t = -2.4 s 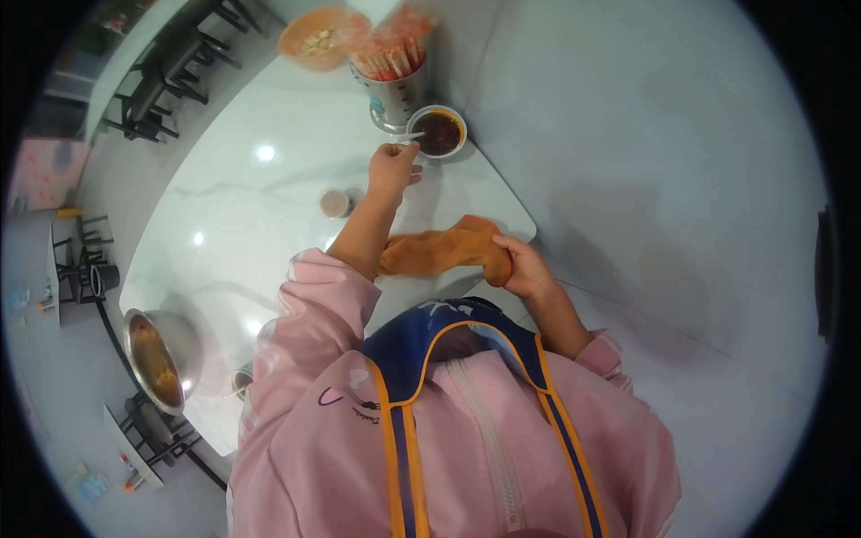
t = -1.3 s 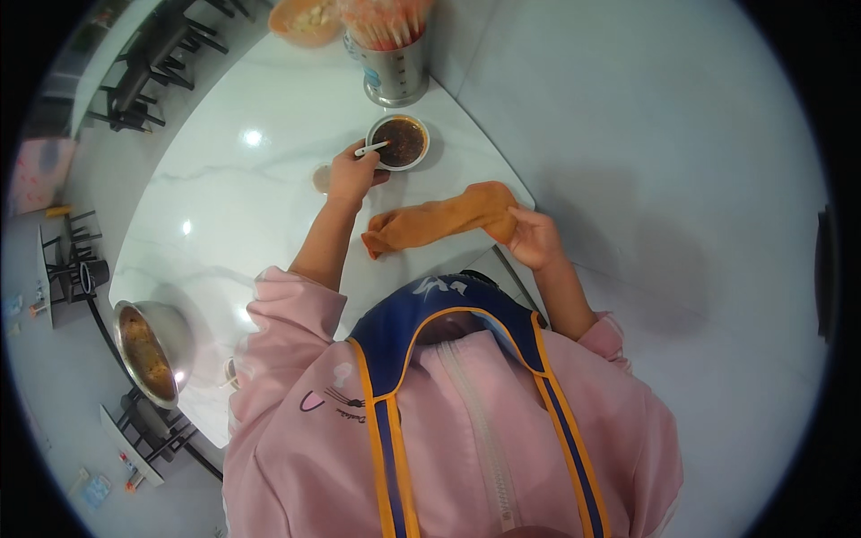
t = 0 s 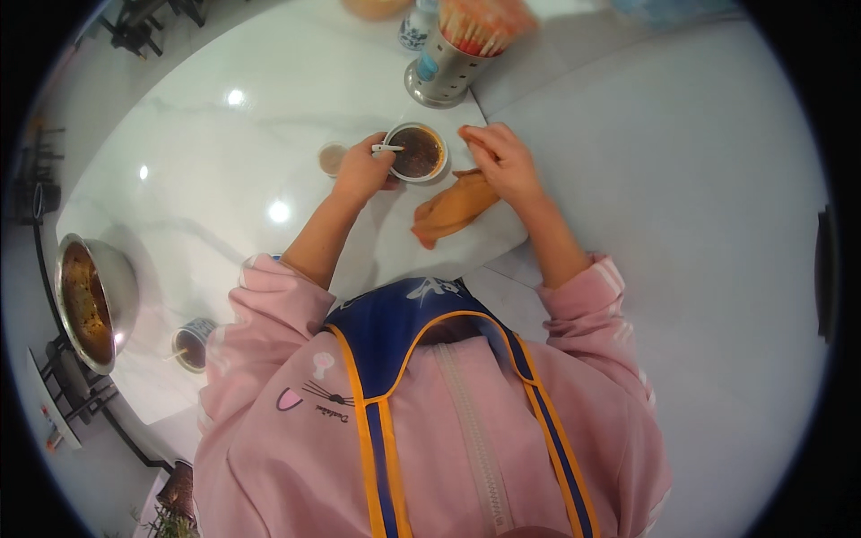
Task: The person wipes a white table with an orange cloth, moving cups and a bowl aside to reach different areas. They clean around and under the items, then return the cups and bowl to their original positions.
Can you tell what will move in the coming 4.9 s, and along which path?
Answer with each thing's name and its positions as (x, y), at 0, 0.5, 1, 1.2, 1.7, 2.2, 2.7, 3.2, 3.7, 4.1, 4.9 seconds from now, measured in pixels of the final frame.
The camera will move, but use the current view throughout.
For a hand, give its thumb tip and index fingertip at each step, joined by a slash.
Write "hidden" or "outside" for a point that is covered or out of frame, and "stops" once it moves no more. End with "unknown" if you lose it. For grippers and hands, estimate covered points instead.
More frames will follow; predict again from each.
orange cloth: (457, 204) (469, 186) (468, 190) (467, 193) (467, 201) (464, 200) (456, 199) (439, 198) (451, 241) (443, 246) (461, 183)
blue and white chili sauce jar with spoon: (416, 153) (418, 154) (418, 155) (419, 154) (420, 151) (420, 150) (421, 149) (418, 144) (412, 145) (412, 145) (399, 145)
left hand: (388, 153)/(390, 137) (393, 155)/(401, 138) (393, 156)/(399, 137) (395, 156)/(398, 135) (396, 151)/(368, 127) (396, 148)/(362, 128) (396, 148)/(362, 130) (394, 151)/(360, 130) (419, 227)/(427, 204) (419, 231)/(425, 237) (374, 169)/(367, 156)
right hand: (473, 147)/(467, 129) (442, 143)/(422, 133) (433, 143)/(425, 134) (438, 146)/(431, 137) (444, 157)/(445, 151) (441, 159)/(449, 162) (429, 160)/(431, 169) (420, 158)/(410, 171) (462, 198)/(445, 214) (465, 201)/(463, 191) (473, 156)/(468, 143)

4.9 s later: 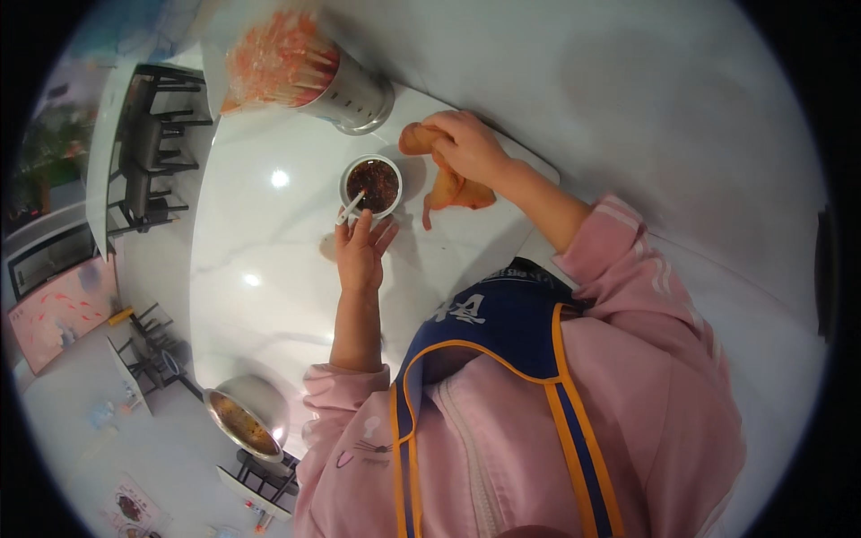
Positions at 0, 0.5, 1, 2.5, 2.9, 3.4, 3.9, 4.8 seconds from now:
orange cloth: (449, 175) (454, 196) (452, 202) (447, 262) (447, 242) (456, 234) (403, 274) (411, 275)
blue and white chili sauce jar with spoon: (371, 187) (360, 183) (351, 178) (369, 177) stops
left hand: (371, 218)/(364, 207) (346, 207)/(337, 187) (334, 206)/(304, 182) (387, 282)/(378, 274) (400, 330)/(399, 331) (384, 338)/(394, 339) (350, 351)/(339, 339) (348, 362)/(340, 343)
right hand: (440, 142)/(426, 133) (457, 160)/(447, 148) (450, 166)/(440, 154) (441, 247)/(430, 238) (448, 239)/(437, 228) (456, 230)/(447, 220) (394, 256)/(383, 244) (362, 332)/(359, 320)

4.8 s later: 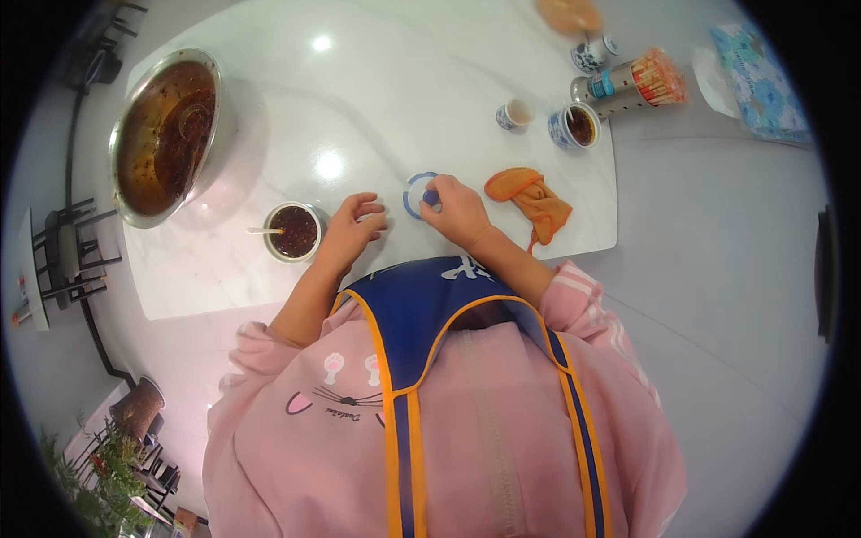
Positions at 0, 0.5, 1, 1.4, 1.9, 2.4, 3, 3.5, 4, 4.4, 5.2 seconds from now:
orange cloth: (533, 200) (533, 200) (533, 200) (533, 200) (533, 200) (533, 200) (533, 200) (505, 192) (532, 194) (510, 177) (520, 202)
blue and white porcelain lid: (425, 196) (412, 201) (406, 203) (413, 203) (406, 206) (462, 202) (540, 167) (484, 165) (473, 162) (474, 169) (495, 181)
left hand: (381, 216)/(374, 194) (401, 213)/(373, 163) (389, 210)/(371, 153) (395, 211)/(403, 161) (389, 208)/(363, 156) (444, 203)/(407, 160) (511, 176)/(480, 124) (467, 169)/(418, 150) (464, 169)/(419, 158) (462, 174)/(422, 162) (478, 184)/(442, 147)
right hand: (423, 203)/(431, 190) (418, 215)/(423, 196) (431, 193)/(437, 168) (411, 201)/(418, 180) (442, 180)/(444, 168) (462, 209)/(468, 193) (558, 167)/(555, 151) (507, 193)/(499, 192) (495, 179)/(487, 168) (494, 192)/(479, 172) (517, 163)/(503, 162)

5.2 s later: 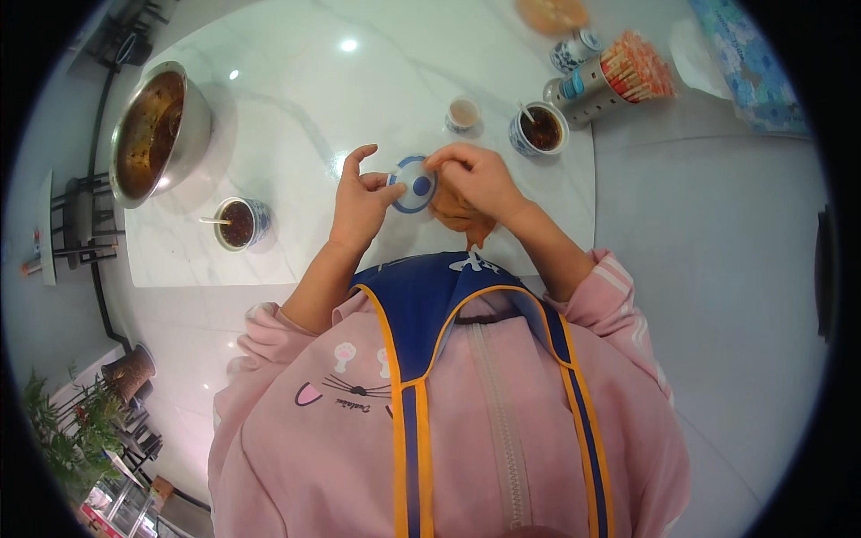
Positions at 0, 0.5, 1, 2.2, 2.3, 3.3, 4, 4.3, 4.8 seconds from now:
blue and white chili sauce jar with spoon: (538, 130) (538, 130) (538, 130) (538, 130) (538, 130) (567, 147) (578, 153) (580, 152) (588, 154)
blue and white porcelain lid: (413, 184) (403, 176) (460, 174) (540, 128) (540, 128) (574, 144) (586, 148) (588, 147) (597, 151)
left hand: (402, 188)/(374, 151) (391, 180)/(361, 145) (445, 176)/(416, 141) (411, 177)/(412, 162) (411, 177)/(412, 162) (409, 189)/(409, 178) (410, 190)/(411, 180) (407, 191)/(408, 179) (379, 210)/(380, 201)
right hand: (448, 166)/(432, 166) (452, 186)/(447, 172) (466, 181)/(470, 161) (539, 134)/(549, 114) (538, 134)/(549, 111) (556, 156)/(579, 117) (567, 156)/(601, 130) (576, 149)/(607, 126) (457, 211)/(443, 195)

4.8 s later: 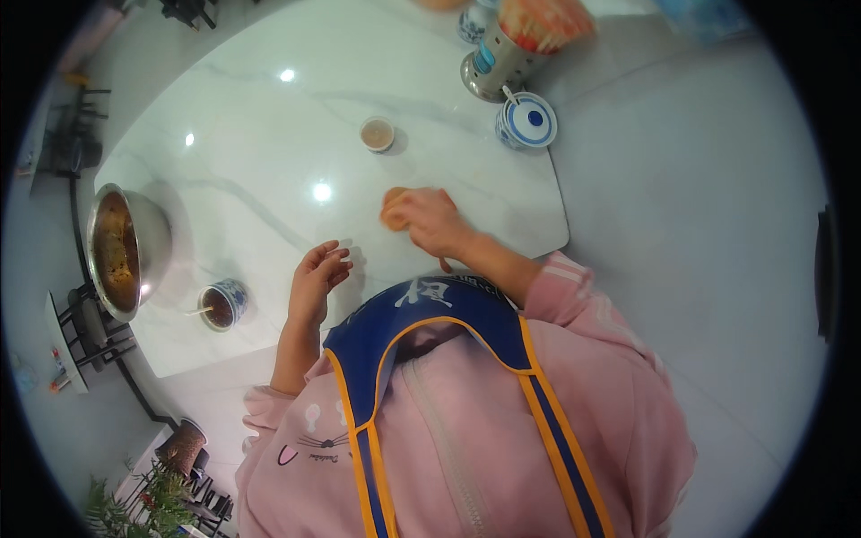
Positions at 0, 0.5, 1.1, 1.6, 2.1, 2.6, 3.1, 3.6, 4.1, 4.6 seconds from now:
orange cloth: (401, 213) (451, 180) (470, 227) (449, 233) (438, 178) (291, 257) (299, 263) (387, 209) (365, 212) (318, 258)
small toothpick cup: (378, 134) (378, 134) (378, 134) (378, 134) (378, 134) (378, 134) (378, 134) (378, 134) (378, 134) (453, 141)
left hand: (335, 254)/(336, 242) (313, 286)/(316, 275) (225, 333)/(226, 313) (221, 336)/(223, 318) (222, 344)/(225, 327) (220, 352)/(223, 335) (226, 358)/(229, 342) (240, 348)/(242, 334) (240, 342)/(243, 327) (232, 345)/(235, 330)
right hand: (411, 227)/(392, 217) (434, 191)/(437, 174) (490, 226)/(480, 203) (429, 235)/(433, 221) (453, 168)/(444, 145) (285, 257)/(280, 245) (373, 167)/(370, 149) (390, 200)/(389, 184) (363, 213)/(365, 213) (368, 135)/(374, 105)

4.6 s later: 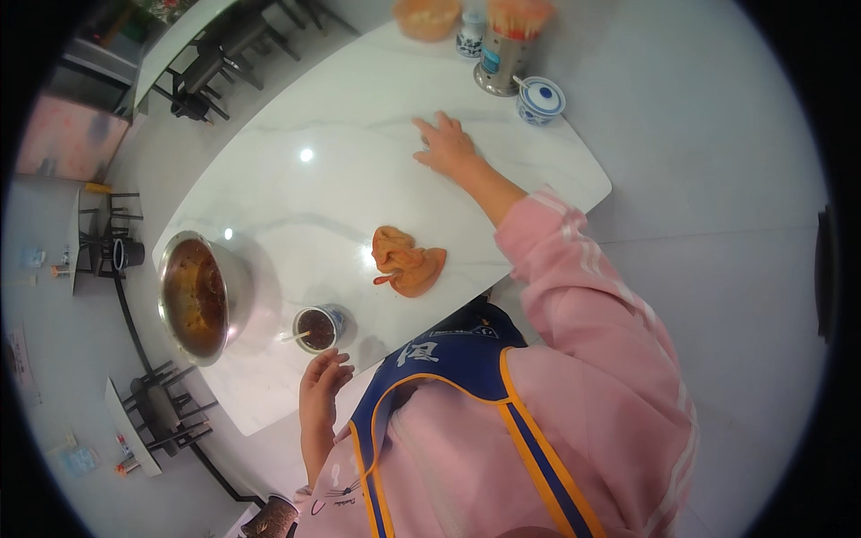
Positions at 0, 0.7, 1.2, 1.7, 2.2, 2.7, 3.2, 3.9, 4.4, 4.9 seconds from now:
orange cloth: (408, 262) (408, 262) (388, 253) (526, 203) (399, 275) (410, 209) (348, 273) (290, 344) (377, 219) (333, 254)
small toothpick cup: (491, 133) (562, 127) (553, 138) stops
blue and white chili sauce jar with spoon: (319, 328) (319, 328) (319, 328) (319, 328) (321, 326) (318, 334) (287, 381) (240, 435) (237, 443) (241, 445)
left hand: (335, 363)/(335, 350) (334, 358)/(337, 347) (322, 357)/(276, 337) (334, 355)/(312, 301) (330, 346)/(323, 293) (326, 353)/(317, 301) (301, 397)/(274, 351) (253, 446)/(225, 413) (253, 455)/(220, 425) (258, 458)/(220, 429)
right hand: (421, 150)/(418, 125) (548, 137)/(563, 117) (399, 256)/(386, 243) (531, 204)/(524, 188) (404, 274)/(394, 258) (415, 219)/(404, 206) (357, 270)/(335, 265) (294, 355)/(283, 347) (384, 207)/(368, 190) (347, 255)/(327, 243)

